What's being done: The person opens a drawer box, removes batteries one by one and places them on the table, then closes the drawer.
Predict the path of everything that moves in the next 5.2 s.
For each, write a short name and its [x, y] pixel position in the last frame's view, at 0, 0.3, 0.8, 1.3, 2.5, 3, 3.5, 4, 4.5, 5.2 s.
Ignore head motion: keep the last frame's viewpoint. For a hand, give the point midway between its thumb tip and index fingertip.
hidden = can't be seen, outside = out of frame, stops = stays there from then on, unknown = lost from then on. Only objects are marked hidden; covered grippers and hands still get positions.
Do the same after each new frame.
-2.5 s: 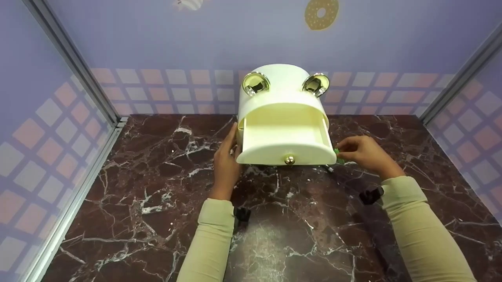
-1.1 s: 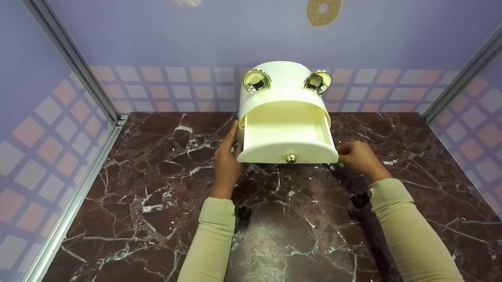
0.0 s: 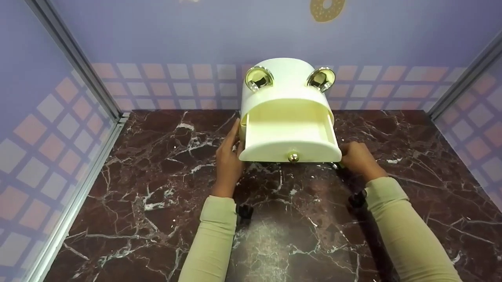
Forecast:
right hand: [336, 157] [335, 156] [335, 155] [334, 148] [337, 132] [335, 127] [334, 124] [329, 124] [320, 128] [313, 135]

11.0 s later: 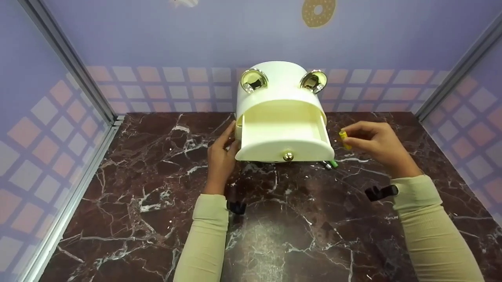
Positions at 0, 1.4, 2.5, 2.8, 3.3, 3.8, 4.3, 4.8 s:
yellow battery: [345, 140] [349, 159] [345, 165] stops
right hand: [340, 134] [342, 152] [339, 159] [338, 160] [338, 161] [342, 156] [340, 142] [339, 138]

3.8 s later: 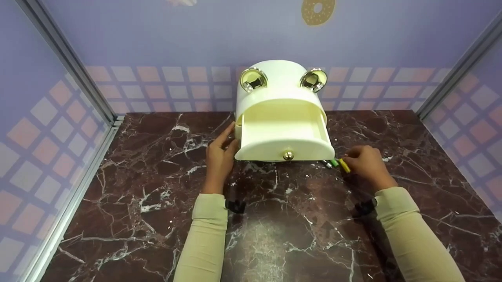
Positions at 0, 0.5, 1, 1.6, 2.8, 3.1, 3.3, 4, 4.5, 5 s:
cream drawer with gold knob: [284, 139] [284, 139] [284, 139] [284, 139] [285, 137] [286, 131] [285, 127] [283, 117] [281, 113] [282, 113]
right hand: [342, 154] [341, 141] [339, 137] [306, 154] [283, 153] [285, 144] [285, 140] [281, 126] [279, 119] [280, 117]

